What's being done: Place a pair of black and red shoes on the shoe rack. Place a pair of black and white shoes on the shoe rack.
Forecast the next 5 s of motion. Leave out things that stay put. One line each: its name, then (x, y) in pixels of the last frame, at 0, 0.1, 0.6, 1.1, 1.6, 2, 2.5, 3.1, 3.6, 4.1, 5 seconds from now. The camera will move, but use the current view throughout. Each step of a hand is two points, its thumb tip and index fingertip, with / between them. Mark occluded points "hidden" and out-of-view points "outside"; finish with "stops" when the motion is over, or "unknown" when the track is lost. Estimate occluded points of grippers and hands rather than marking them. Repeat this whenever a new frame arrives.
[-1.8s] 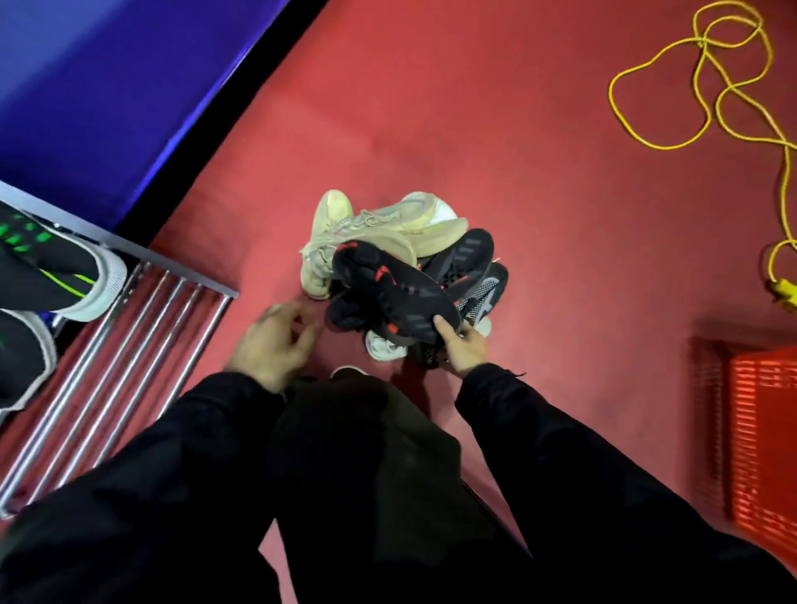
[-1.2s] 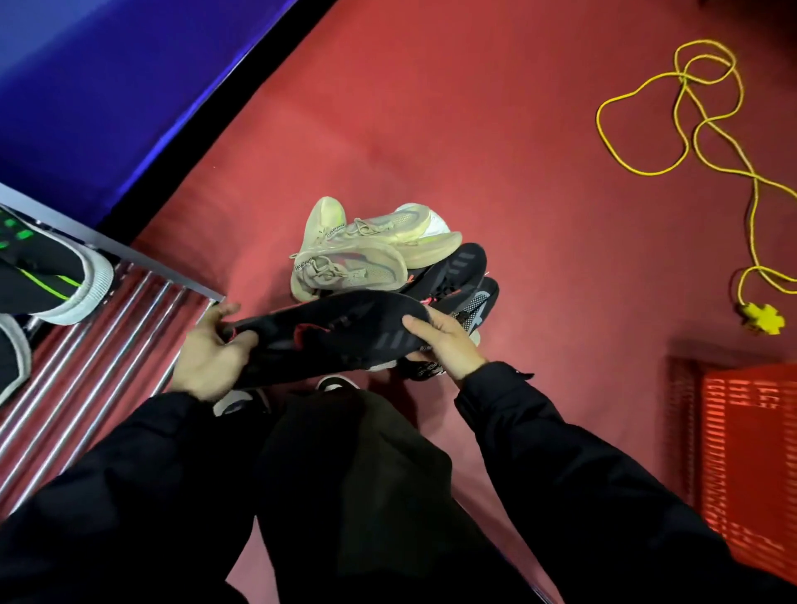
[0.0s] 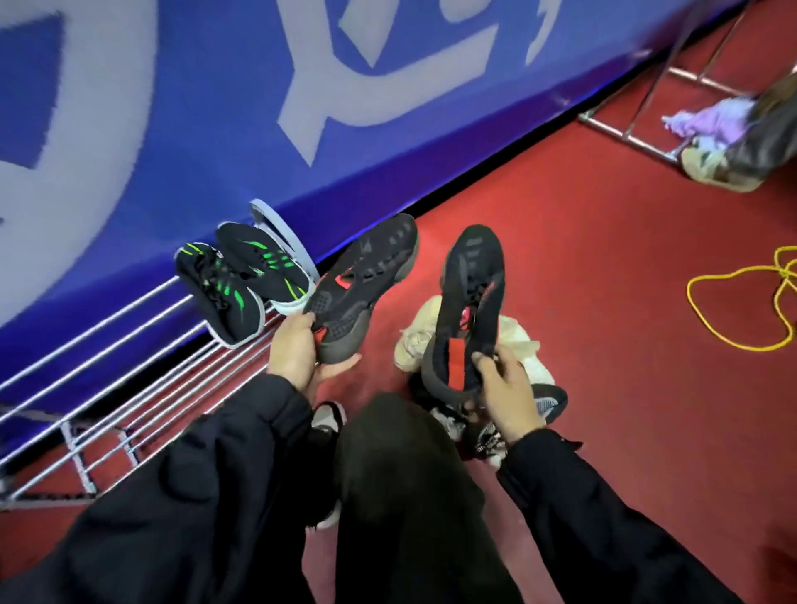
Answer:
black shoe with red accents: (361, 284) (292, 268) outside outside (26, 374) (69, 369) outside outside outside outside outside
black shoe with red accents: (466, 314) (425, 290) (35, 405) outside outside outside outside (17, 392) (39, 395) (46, 392) (46, 392)
left hand: (319, 318)/(333, 309) (256, 321)/(269, 305) outside outside outside/(22, 417) (37, 479)/(19, 442) (103, 433)/(104, 403) (36, 462)/(40, 481) (30, 463)/(46, 478) (16, 434)/(28, 438) (402, 353)/(395, 357)
right hand: (476, 354)/(470, 357) (445, 335)/(436, 336) (97, 413)/(101, 401) (49, 452)/(51, 446) (65, 408)/(53, 404) (108, 395)/(93, 390) (50, 402)/(26, 400) (46, 408)/(57, 380) (88, 414)/(86, 386) (76, 403)/(77, 414) (457, 403)/(457, 405)

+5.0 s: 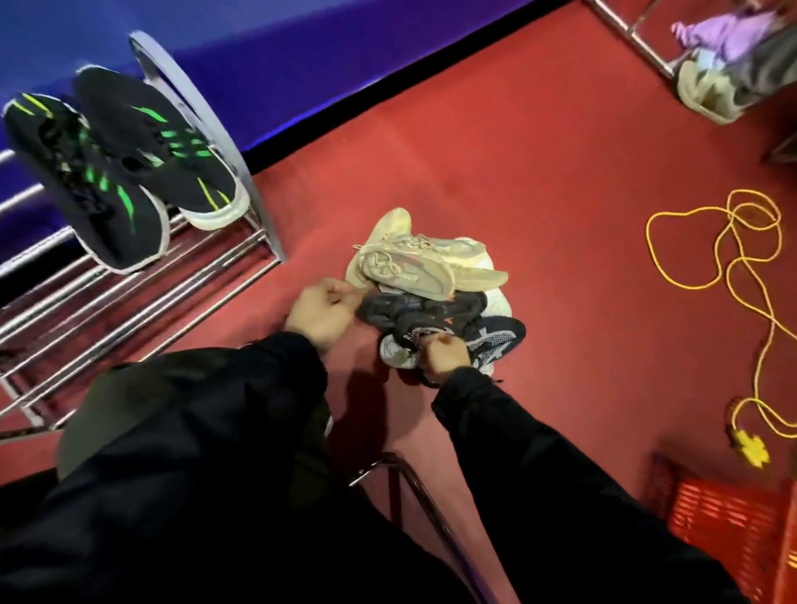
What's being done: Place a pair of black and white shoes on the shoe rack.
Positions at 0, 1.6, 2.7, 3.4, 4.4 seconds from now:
black and white patterned shoe: (421, 331) (366, 257) outside outside outside
black and white patterned shoe: (488, 340) (449, 335) (278, 248) outside hidden
left hand: (366, 293)/(357, 298) (363, 308)/(355, 290) (2, 255)/(23, 216) outside outside
right hand: (420, 343)/(421, 347) (428, 342)/(423, 342) (344, 306)/(345, 297) (3, 273)/outside outside

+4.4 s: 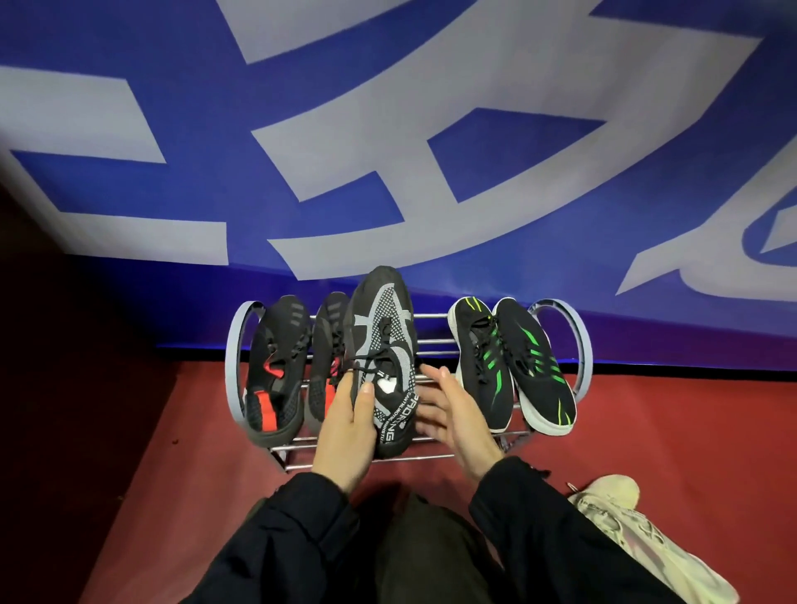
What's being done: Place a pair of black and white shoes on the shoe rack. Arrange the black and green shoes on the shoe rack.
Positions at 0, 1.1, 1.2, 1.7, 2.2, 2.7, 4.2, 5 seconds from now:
black and white patterned shoe: (381, 357) (439, 350) (440, 351) (439, 338) (444, 352) stops
black shoe with green stripes: (481, 361) (481, 361) (481, 361) (501, 352) (563, 298) (509, 436) (494, 351) (489, 353)
left hand: (368, 382)/(371, 365) (400, 440)/(401, 401) (404, 435)/(402, 401) (433, 413)/(455, 383) (450, 341)/(415, 299) (505, 412)/(502, 399) (503, 433)/(503, 387) (498, 430)/(506, 382)
right hand: (432, 376)/(414, 372) (427, 416)/(438, 380) (424, 418)/(439, 381) (504, 395)/(508, 390) (647, 307)/(638, 319) (538, 332)/(530, 327) (552, 397)/(552, 415) (550, 410)/(546, 421)

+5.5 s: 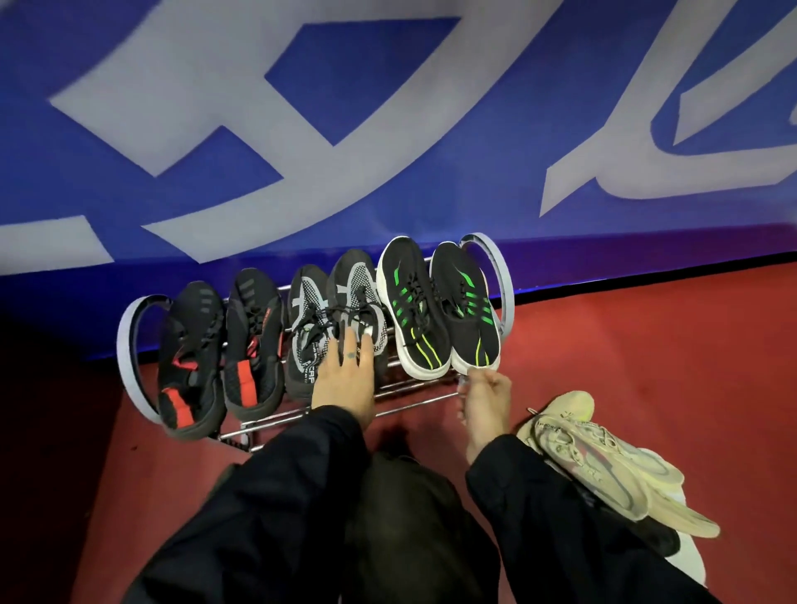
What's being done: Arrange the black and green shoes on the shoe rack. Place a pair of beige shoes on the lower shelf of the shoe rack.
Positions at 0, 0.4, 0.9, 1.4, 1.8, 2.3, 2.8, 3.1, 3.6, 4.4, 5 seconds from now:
beige shoe with gray trim: (590, 466) (590, 466) (590, 466) (590, 466) (587, 464) (579, 487) (530, 449) (524, 439) (525, 426) (462, 436) (250, 451)
beige shoe with gray trim: (635, 458) (635, 458) (635, 458) (635, 458) (635, 458) (635, 458) (635, 458) (635, 458) (621, 447) (564, 454) (410, 414)
left hand: (369, 384)/(362, 330) (319, 385)/(321, 335) (380, 367)/(377, 355) (558, 451)/(564, 440) (541, 463)/(541, 454) (544, 482)/(528, 448) (523, 463)/(494, 457) (521, 454)/(492, 451) (513, 444)/(488, 440) (455, 471)/(435, 480) (245, 448)/(249, 472)
right hand: (470, 371)/(470, 374) (352, 379)/(348, 345) (392, 374)/(390, 351) (615, 509)/(604, 514) (613, 489)/(629, 501) (651, 512)/(636, 501) (683, 499)/(682, 518) (670, 498)/(673, 509) (559, 425)/(577, 431) (578, 516)/(575, 513) (437, 432)/(440, 433)

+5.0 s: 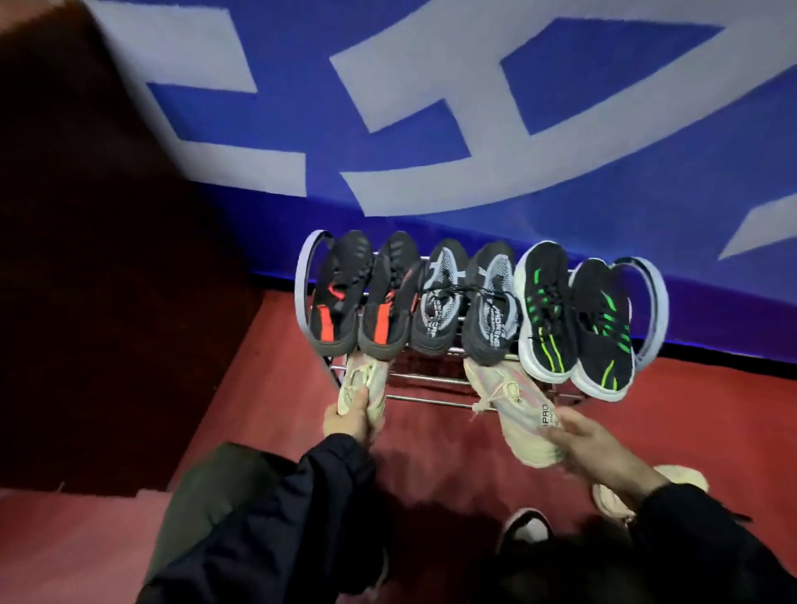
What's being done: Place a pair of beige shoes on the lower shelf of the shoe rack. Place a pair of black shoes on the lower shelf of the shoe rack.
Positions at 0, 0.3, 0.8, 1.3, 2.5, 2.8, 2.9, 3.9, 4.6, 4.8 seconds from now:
beige shoe with gray trim: (362, 384) (357, 372) (356, 363) stops
beige shoe with gray trim: (513, 408) (460, 385) (407, 388) (403, 376) (400, 368) stops
left hand: (365, 377)/(358, 401) (372, 365)/(364, 367) (352, 381)/(348, 389) (355, 419)/(357, 394) (456, 394)/(453, 406) (623, 439)/(617, 455) (667, 466)/(668, 478) (653, 557)/(646, 559) (624, 531)/(621, 513) (634, 535)/(621, 513)
right hand: (541, 433)/(543, 436) (471, 400)/(467, 398) (406, 399)/(408, 405) (401, 383)/(407, 382) (493, 404)/(493, 409) (655, 471)/(650, 477) (728, 521)/(718, 521) outside outside outside

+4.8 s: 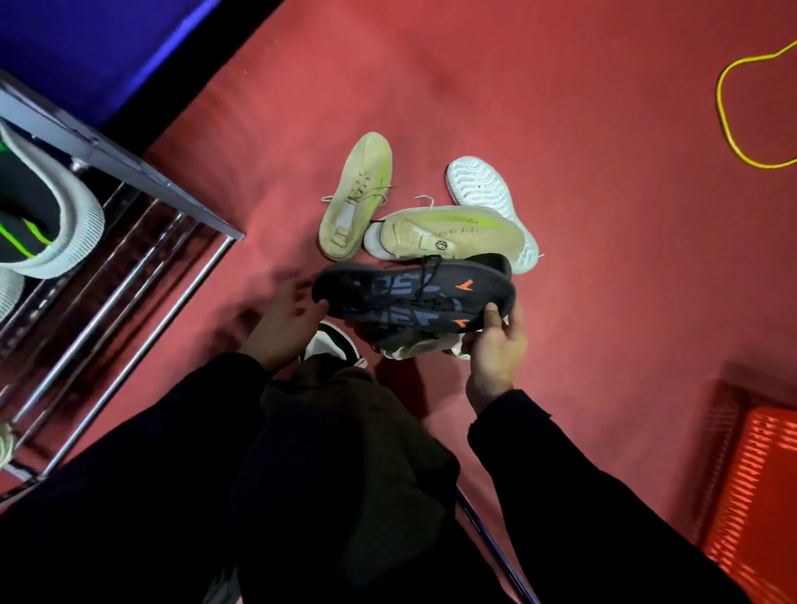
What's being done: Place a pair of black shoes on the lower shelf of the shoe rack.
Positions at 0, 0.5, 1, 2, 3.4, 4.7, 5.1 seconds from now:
black shoe with orange marks: (413, 295) (374, 271) (326, 275) (258, 123) (344, 240) (137, 350) (115, 333)
black shoe with orange marks: (392, 335) (410, 305) (421, 286) (108, 475) (166, 436) outside outside
left hand: (331, 299)/(320, 281) (311, 295)/(304, 279) (270, 317)/(267, 306) (176, 268)/(193, 243) (263, 388)/(191, 293) outside outside
right hand: (488, 307)/(495, 286) (484, 257)/(460, 258) (408, 308)/(406, 308) (329, 239)/(332, 271) (364, 283)/(350, 263) (140, 336)/(160, 333) (125, 352)/(129, 317)

